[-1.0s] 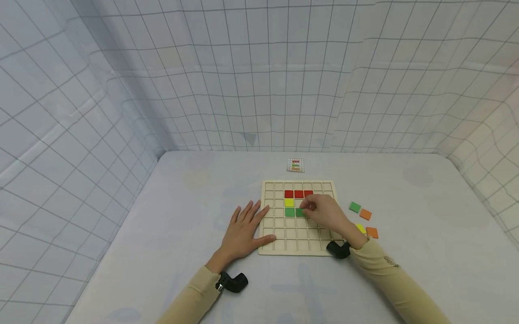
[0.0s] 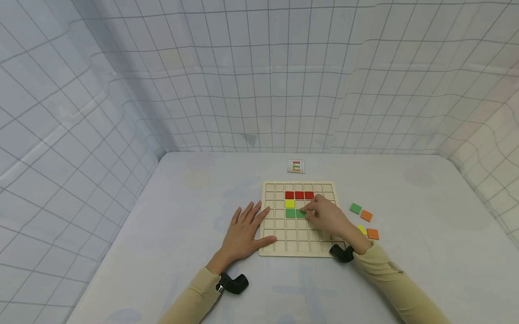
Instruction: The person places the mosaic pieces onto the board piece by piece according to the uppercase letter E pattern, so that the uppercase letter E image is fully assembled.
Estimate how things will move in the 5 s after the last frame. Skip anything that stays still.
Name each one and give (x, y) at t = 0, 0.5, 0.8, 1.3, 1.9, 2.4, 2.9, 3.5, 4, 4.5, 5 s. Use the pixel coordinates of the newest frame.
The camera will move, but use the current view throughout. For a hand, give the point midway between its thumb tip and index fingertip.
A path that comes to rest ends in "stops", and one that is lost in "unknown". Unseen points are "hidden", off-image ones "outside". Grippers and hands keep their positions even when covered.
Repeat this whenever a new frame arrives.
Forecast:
green square tile: (355, 209) (355, 209) (355, 208) (356, 208) (357, 209) (354, 210) (353, 209) (330, 214) (315, 215) stops
right hand: (296, 214) (301, 215) (317, 210) (342, 207) (345, 212) (344, 212) (343, 211) (323, 216) (309, 215) (305, 213) (306, 212)

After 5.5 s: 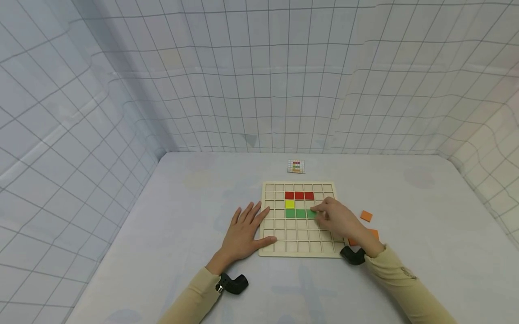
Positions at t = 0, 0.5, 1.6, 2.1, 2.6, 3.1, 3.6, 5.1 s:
yellow square tile: hidden hidden (357, 227) (353, 222) (352, 221) (341, 217) (307, 223) (291, 225)
right hand: (305, 214) (319, 210) (348, 229) (344, 223) (342, 222) (331, 220) (301, 223) (286, 224)

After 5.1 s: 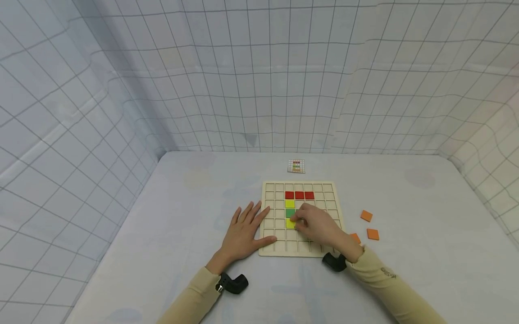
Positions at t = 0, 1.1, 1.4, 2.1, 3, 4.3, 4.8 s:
orange square tile: (367, 216) (367, 216) (366, 216) (366, 216) (361, 217) (310, 228) (292, 232)
right hand: (286, 224) (297, 231) (320, 218) (352, 212) (349, 218) (303, 230) (284, 232)

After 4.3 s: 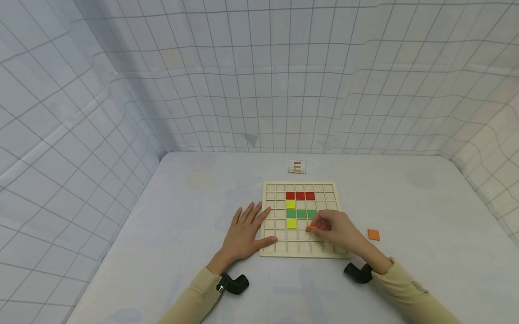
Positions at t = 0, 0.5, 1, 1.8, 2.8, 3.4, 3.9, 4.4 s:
orange square tile: (311, 229) (293, 232) stops
orange square tile: (355, 239) (355, 239) (355, 239) (355, 239) (355, 239) (354, 236) (355, 231) (356, 226)
right hand: (304, 230) (285, 232) (284, 234) (286, 237) (335, 237) (344, 238) (346, 233) (346, 229)

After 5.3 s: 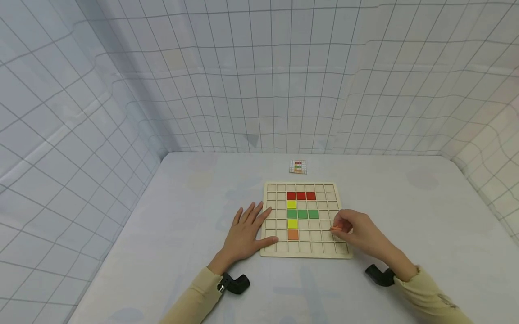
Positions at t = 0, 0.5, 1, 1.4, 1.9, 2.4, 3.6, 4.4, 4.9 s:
orange square tile: (336, 229) (309, 236) (305, 235) stops
orange square tile: (374, 235) (374, 235) (374, 235) (374, 235) (374, 235) hidden (366, 235) (350, 226) (322, 227)
right hand: (325, 231) (302, 236) (296, 235) (297, 235) (299, 240) (324, 234) (354, 235) (339, 228) (314, 228)

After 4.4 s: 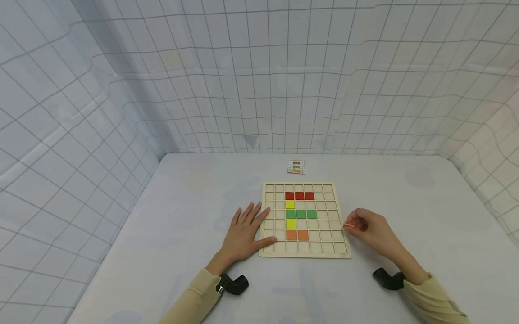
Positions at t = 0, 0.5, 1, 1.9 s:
orange square tile: (349, 226) (321, 227) (314, 236) hidden
right hand: (338, 228) (313, 228) (307, 234) unknown

